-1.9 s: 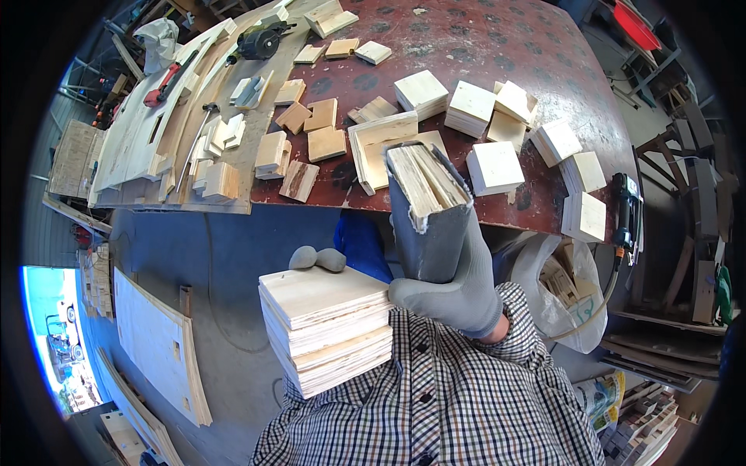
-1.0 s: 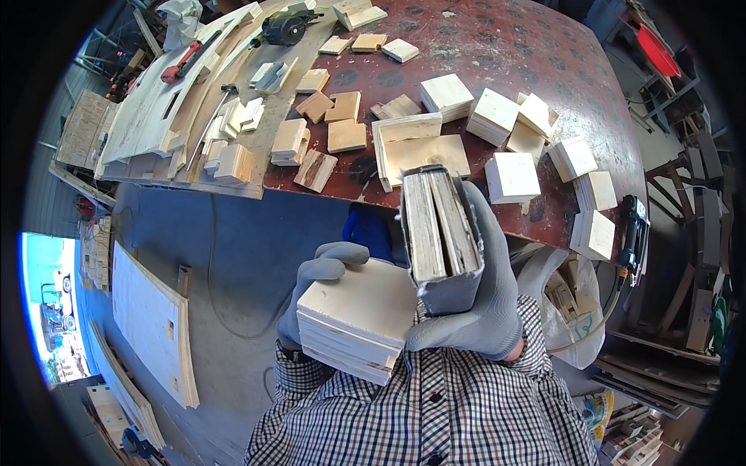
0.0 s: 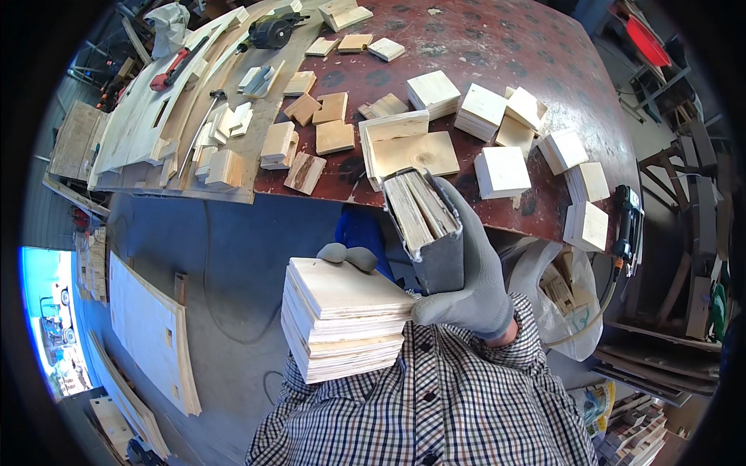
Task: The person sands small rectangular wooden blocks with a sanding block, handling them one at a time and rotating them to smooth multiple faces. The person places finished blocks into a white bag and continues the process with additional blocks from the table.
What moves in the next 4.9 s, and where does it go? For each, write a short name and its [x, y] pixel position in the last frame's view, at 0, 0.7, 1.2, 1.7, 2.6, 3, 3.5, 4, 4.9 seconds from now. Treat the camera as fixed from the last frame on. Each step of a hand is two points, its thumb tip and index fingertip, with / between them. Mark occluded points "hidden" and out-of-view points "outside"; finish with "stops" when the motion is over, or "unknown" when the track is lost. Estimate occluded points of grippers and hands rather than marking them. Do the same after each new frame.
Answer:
layered plywood block: [344, 317] [337, 296] [339, 243] [341, 240] [351, 243] [358, 240] [354, 240] [332, 236] [337, 252]
dark gray sanding block: [424, 228] [436, 206] [385, 210] [388, 203] [392, 209] [413, 195] [405, 189] [423, 210] [397, 198]
left hand: [292, 297]/[321, 250] [292, 282]/[327, 236] [347, 290]/[340, 226] [345, 290]/[341, 224] [373, 256]/[327, 215] [375, 261]/[322, 218] [365, 278]/[326, 223] [346, 275]/[313, 219] [326, 311]/[329, 230]
right hand: [421, 343]/[437, 182] [425, 271]/[448, 175] [385, 251]/[404, 182] [399, 238]/[409, 171] [393, 254]/[403, 185] [403, 233]/[419, 174] [416, 228]/[416, 158] [443, 264]/[431, 185] [389, 264]/[421, 159]

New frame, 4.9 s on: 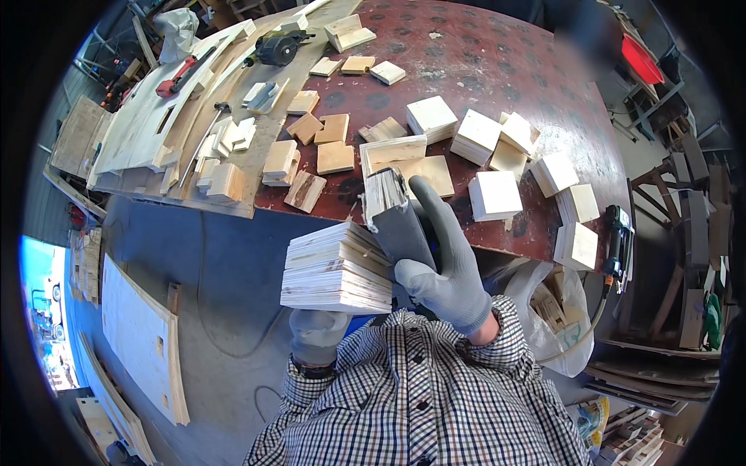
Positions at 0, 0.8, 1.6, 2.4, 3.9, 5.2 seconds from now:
layered plywood block: [336, 269] [310, 280] [305, 251] [317, 248] [340, 276] [351, 278]
dark gray sanding block: [396, 219] [412, 227] [376, 230] [368, 253] [376, 229] [386, 212]
left hand: [323, 326]/[328, 248] [287, 327]/[297, 263] [299, 290]/[309, 240] [314, 287]/[328, 236] [320, 305]/[355, 246] [343, 323]/[351, 258]
right hand: [387, 281]/[419, 183] [395, 262]/[434, 199] [379, 278]/[386, 207] [379, 296]/[377, 222] [378, 282]/[386, 206] [378, 270]/[406, 185]

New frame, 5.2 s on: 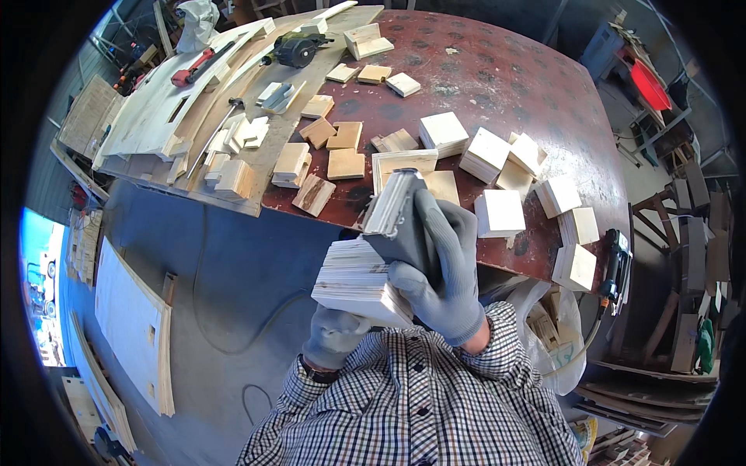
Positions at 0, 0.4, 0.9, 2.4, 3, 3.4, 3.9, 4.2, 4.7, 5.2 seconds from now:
layered plywood block: [357, 283] [354, 271] [324, 281] [358, 291] [361, 283] [363, 281] [321, 269] [339, 275] [338, 247] [355, 241]
dark gray sanding block: [400, 221] [410, 236] [415, 233] [401, 245] [423, 232] [416, 221] [396, 259] [385, 238] [396, 217] [416, 231]
left hand: [345, 327]/[358, 263] [344, 325]/[358, 249] [305, 326]/[317, 258] [377, 314]/[329, 253] [373, 305]/[338, 269] [374, 306]/[338, 277] [308, 324]/[316, 254] [307, 310]/[336, 250] [316, 276]/[353, 224] [346, 279]/[357, 231]
right hand: [388, 276]/[421, 196] [405, 276]/[433, 210] [412, 272]/[434, 205] [416, 292]/[415, 219] [422, 266]/[433, 207] [416, 257]/[427, 200] [405, 273]/[406, 230] [405, 264]/[393, 210] [401, 258]/[422, 194] [427, 239]/[420, 203]

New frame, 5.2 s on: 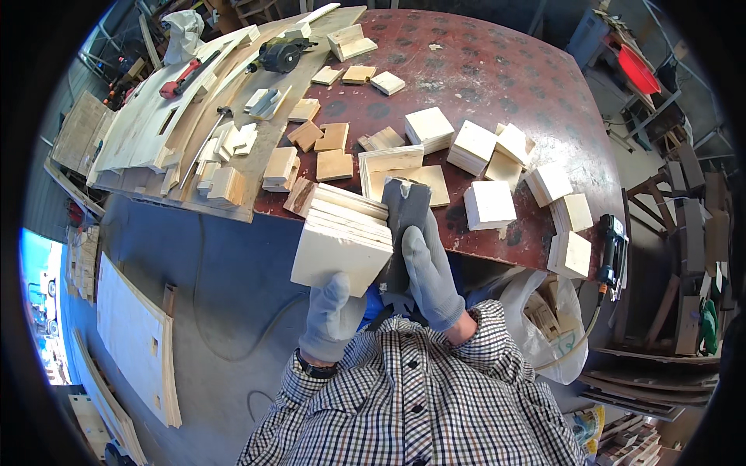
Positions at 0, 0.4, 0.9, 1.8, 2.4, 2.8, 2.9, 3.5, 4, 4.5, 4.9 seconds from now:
layered plywood block: [343, 241] [364, 252] [353, 263] [329, 269] [354, 263] [352, 236] [351, 234] [355, 237] [379, 272] [397, 253] [391, 253]
dark gray sanding block: [402, 227] [398, 298] [399, 250] [396, 254] [401, 225] [404, 213] [393, 223] [400, 251] [421, 247] [454, 250] [450, 246]
left hand: [335, 279]/[345, 232] [386, 291]/[314, 223] [366, 302]/[310, 226] [276, 275]/[317, 239] [300, 256]/[340, 229] [314, 234]/[353, 216] [322, 229]/[366, 211] [342, 238]/[374, 227] [371, 263]/[380, 249] [384, 243]/[399, 235] [377, 243]/[394, 234]
right hand: [412, 234]/[406, 200] [380, 288]/[387, 241] [404, 254]/[389, 224] [409, 269]/[398, 223] [416, 238]/[402, 201] [401, 248]/[428, 196] [382, 267]/[410, 205] [398, 287]/[411, 239] [417, 278]/[434, 227] [449, 282]/[465, 228] [447, 285]/[467, 225]

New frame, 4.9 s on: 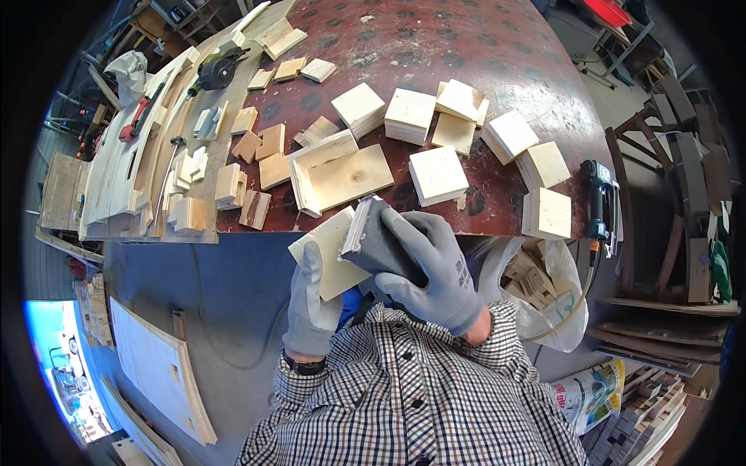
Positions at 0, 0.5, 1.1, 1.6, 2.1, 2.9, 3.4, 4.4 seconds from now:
layered plywood block: [329, 253] [306, 256] [282, 228] [272, 239] [262, 242] [293, 264] [273, 252] [273, 250]
dark gray sanding block: [378, 239] [352, 248] [300, 258] [313, 217] [318, 251] [351, 259] [286, 274] [345, 222]
left hand: [307, 248]/[333, 231] [268, 249]/[312, 229] [262, 246]/[303, 222] [260, 253]/[283, 230] [246, 260]/[258, 236] [277, 308]/[248, 236] [291, 280]/[283, 248] [237, 258]/[280, 231]
right hand: [382, 282]/[395, 211] [366, 288]/[367, 213] [312, 292]/[312, 225] [325, 247]/[331, 184] [331, 284]/[324, 227] [345, 276]/[345, 230] [304, 314]/[303, 241] [343, 240]/[353, 188]

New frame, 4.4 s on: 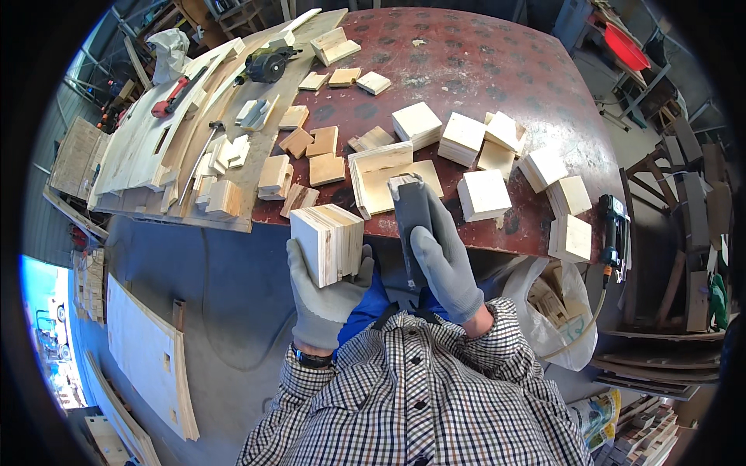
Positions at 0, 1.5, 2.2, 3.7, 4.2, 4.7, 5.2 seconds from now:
layered plywood block: [326, 243] [325, 228] [322, 238] [328, 265] [287, 289] [340, 293] [391, 285]
dark gray sanding block: [413, 221] [342, 246] [384, 230] [529, 250] [539, 242] [529, 224] [529, 224]
left hand: [289, 245]/[334, 227] [324, 246]/[353, 223] [283, 249]/[327, 217] [339, 292]/[302, 281] [261, 293]/[277, 271] [319, 290]/[326, 274] [377, 280]/[383, 261]
right hand: [414, 235]/[419, 193] [361, 282]/[357, 235] [392, 255]/[396, 216] [555, 251]/[531, 235] [526, 254]/[551, 235] [476, 248]/[492, 217] [402, 307]/[422, 247]

